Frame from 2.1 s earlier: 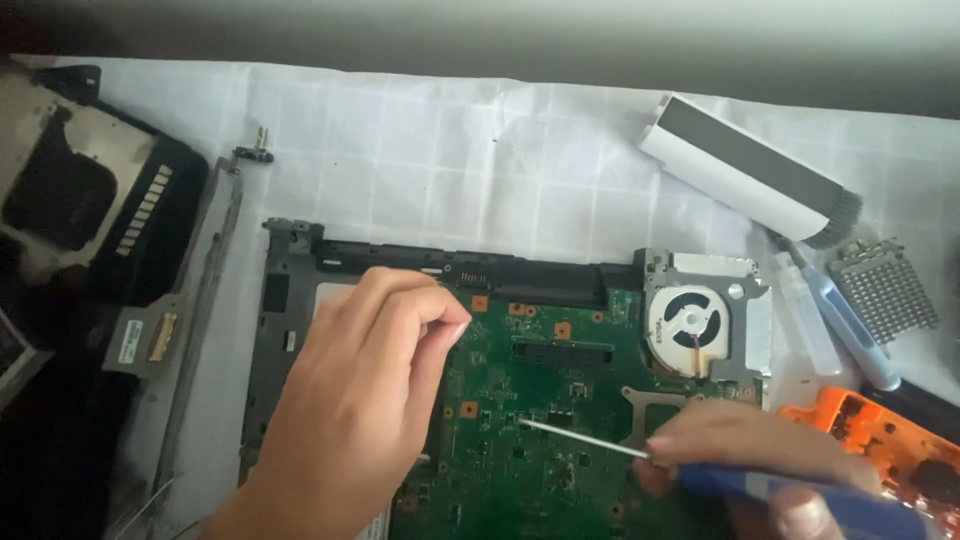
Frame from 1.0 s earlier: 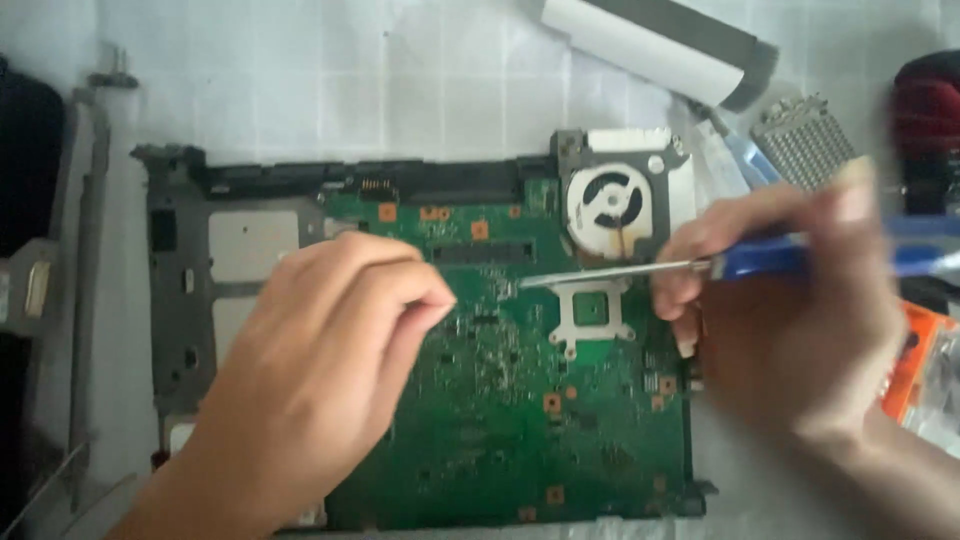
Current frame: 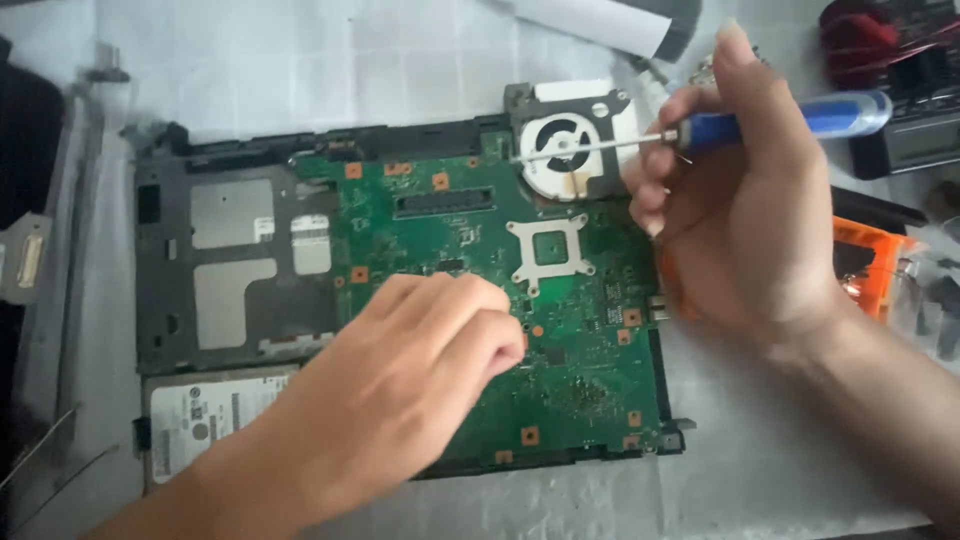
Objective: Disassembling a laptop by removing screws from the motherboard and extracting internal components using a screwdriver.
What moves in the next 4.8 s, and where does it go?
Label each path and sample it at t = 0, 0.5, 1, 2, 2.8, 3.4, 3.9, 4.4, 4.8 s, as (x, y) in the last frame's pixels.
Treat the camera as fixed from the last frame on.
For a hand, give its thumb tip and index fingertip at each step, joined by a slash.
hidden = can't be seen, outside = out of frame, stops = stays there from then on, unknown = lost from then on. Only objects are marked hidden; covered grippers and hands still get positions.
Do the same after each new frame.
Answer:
blue and gray screwdriver: (711, 131) (707, 124) (613, 232) (572, 308) (622, 297) (656, 310) (655, 310) (648, 307) (616, 305)
left hand: (485, 336)/(484, 376) (357, 295)/(370, 302) (285, 377)/(282, 370) (235, 381)/(240, 396) (262, 368)/(265, 365) (321, 378)/(265, 392) (315, 372)/(286, 376) (286, 363)/(290, 370) (272, 355)/(269, 381)
right hand: (740, 41)/(681, 125) (715, 53)/(681, 122) (614, 185)/(586, 236) (574, 303)/(548, 294) (613, 294)/(583, 292) (659, 334)/(609, 319) (659, 328)/(604, 314) (651, 322)/(599, 311) (611, 308)/(580, 300)

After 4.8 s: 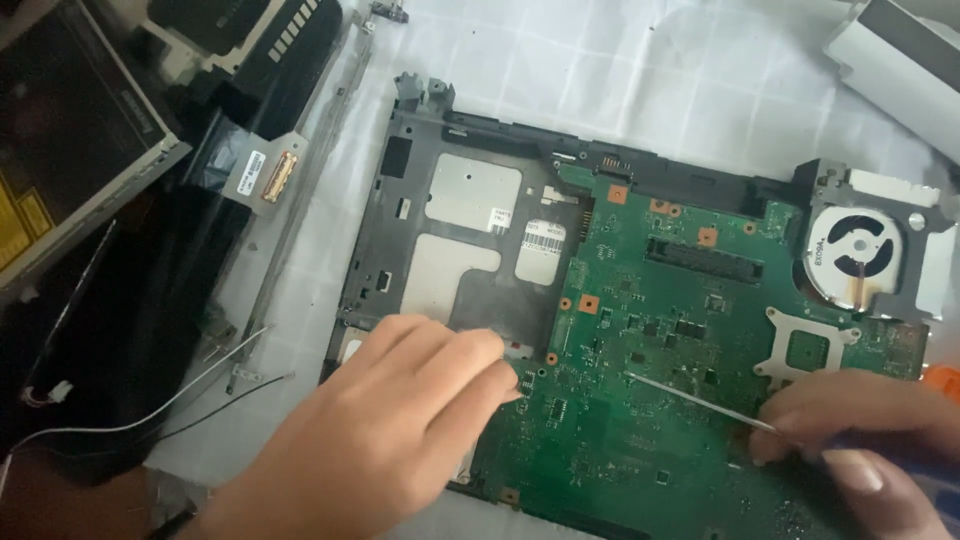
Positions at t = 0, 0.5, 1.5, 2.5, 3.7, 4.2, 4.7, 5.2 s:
blue and gray screwdriver: (843, 444) (841, 452) (838, 447) (836, 445) (835, 443) (888, 470) (912, 479) (928, 481)
left hand: (497, 377)/(484, 401) (501, 384)/(491, 400) (512, 392)/(508, 391) (518, 405)/(531, 391) (518, 462)/(520, 444) (480, 383)/(504, 425) (536, 399)/(514, 411) (584, 506)/(529, 393)
right hand: (839, 447)/(785, 415) (840, 452)/(783, 422) (837, 448)/(777, 416) (835, 456)/(775, 419) (828, 442)/(773, 414) (839, 434)/(772, 421) (824, 441)/(770, 433) (836, 446)/(778, 437)

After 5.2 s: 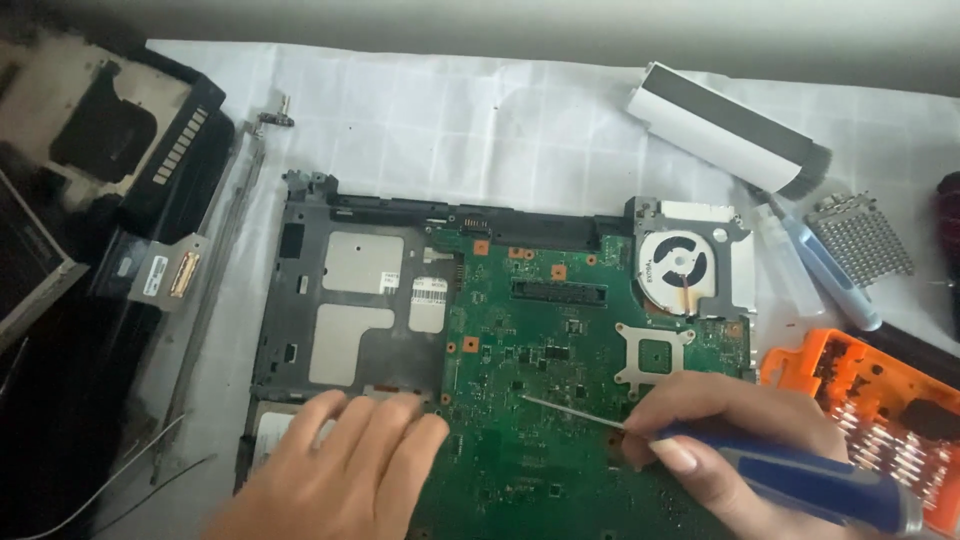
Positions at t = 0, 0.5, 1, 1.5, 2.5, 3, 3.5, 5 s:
blue and gray screwdriver: (727, 455) (729, 454) (732, 454) (735, 453) (708, 423) (700, 422) (713, 426) (821, 237)
left hand: (484, 533)/(433, 436) (464, 500)/(443, 452) outside/(450, 454) (486, 329)/(502, 322) (538, 249)/(555, 245) (553, 232)/(602, 247) (596, 242)/(604, 253) (571, 252)/(572, 208)
right hand: (657, 438)/(629, 438) (660, 437)/(630, 443) (660, 437)/(632, 436) (660, 431)/(634, 432) (659, 410)/(629, 429) (641, 412)/(626, 435) (652, 413)/(631, 436) (716, 192)/(691, 246)

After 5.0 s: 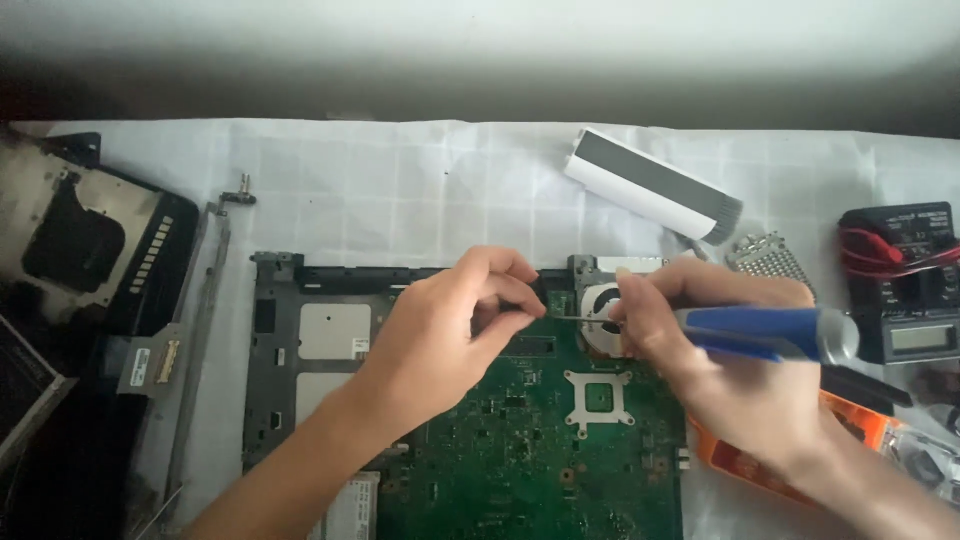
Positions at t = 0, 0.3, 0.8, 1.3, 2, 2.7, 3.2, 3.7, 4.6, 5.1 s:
blue and gray screwdriver: (717, 328) (711, 338) (707, 350) (697, 344) (649, 304) (635, 292) (665, 276) (639, 285) (647, 306) (643, 275)
left hand: (526, 317)/(523, 278) (525, 315)/(526, 268) (527, 313)/(527, 263) (528, 313)/(529, 267) (541, 296)/(565, 264) (656, 309)/(705, 255) (679, 292)/(731, 213) (659, 306)/(716, 214) (664, 316)/(716, 223) (675, 287)/(735, 257)
right hand: (632, 292)/(621, 324) (628, 298)/(624, 336) (621, 314)/(617, 346) (607, 309)/(608, 339) (551, 292)/(588, 326) (604, 324)/(596, 297) (599, 309)/(598, 265) (578, 310)/(607, 284) (599, 327)/(558, 267) (606, 326)/(587, 317)

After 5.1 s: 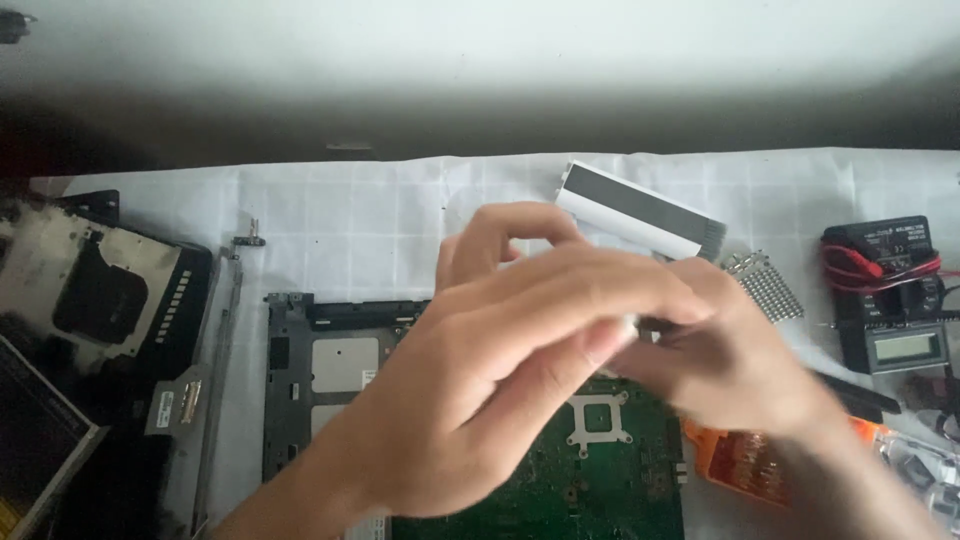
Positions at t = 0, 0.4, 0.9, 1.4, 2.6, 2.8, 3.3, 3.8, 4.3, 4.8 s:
blue and gray screwdriver: (621, 324) (584, 302) (622, 296) (682, 279) (705, 245) (678, 253) (790, 346) (784, 383) (762, 399) (773, 400)
left hand: (640, 351)/(689, 327) (597, 344)/(631, 215) (533, 351)/(529, 340) (530, 348)/(525, 335) (484, 342)/(482, 351) (485, 344)/(485, 351) (521, 412)/(523, 411) (592, 456)/(591, 457) (612, 478)/(603, 483) (657, 498)/(654, 508)
right hand: (594, 361)/(576, 354) (556, 330)/(570, 303) (533, 331)/(593, 304) (578, 311)/(622, 285) (601, 248)/(652, 245) (581, 265)/(624, 267) (780, 304)/(753, 317) (775, 307)/(743, 337) (744, 322)/(723, 350) (750, 329)/(733, 357)

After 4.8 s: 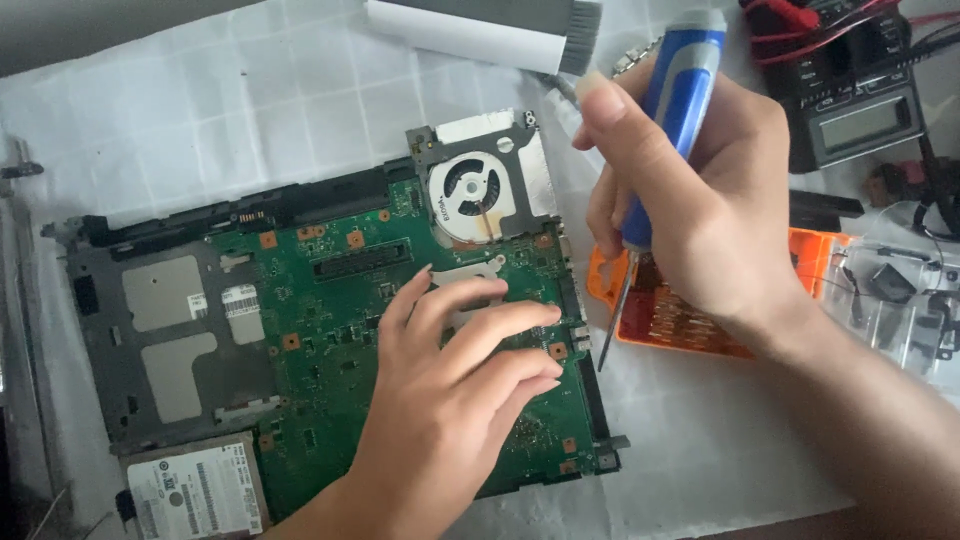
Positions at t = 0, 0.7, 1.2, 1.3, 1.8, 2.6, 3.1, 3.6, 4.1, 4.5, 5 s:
blue and gray screwdriver: (650, 195) (668, 236) (678, 251) (676, 252) (676, 281) (676, 310) (604, 394) (651, 477) (663, 463) (643, 432) (679, 389)
left hand: (553, 366)/(543, 378) (555, 372)/(553, 379) (549, 373)/(550, 381) (546, 374)/(550, 382) (543, 371)/(548, 378) (545, 379)/(554, 378) (566, 392)/(563, 381) (621, 486)/(614, 436) (623, 480)/(669, 437) (635, 490)/(694, 375) (657, 474)/(663, 379)
right hand: (592, 89)/(599, 154) (627, 127)/(613, 182) (656, 150)/(628, 190) (659, 156)/(628, 195) (630, 224)/(619, 247) (585, 281)/(594, 267) (629, 536)/(532, 358) outside/(687, 465) outside/(645, 411) (656, 523)/(612, 490) (607, 421)/(740, 321)

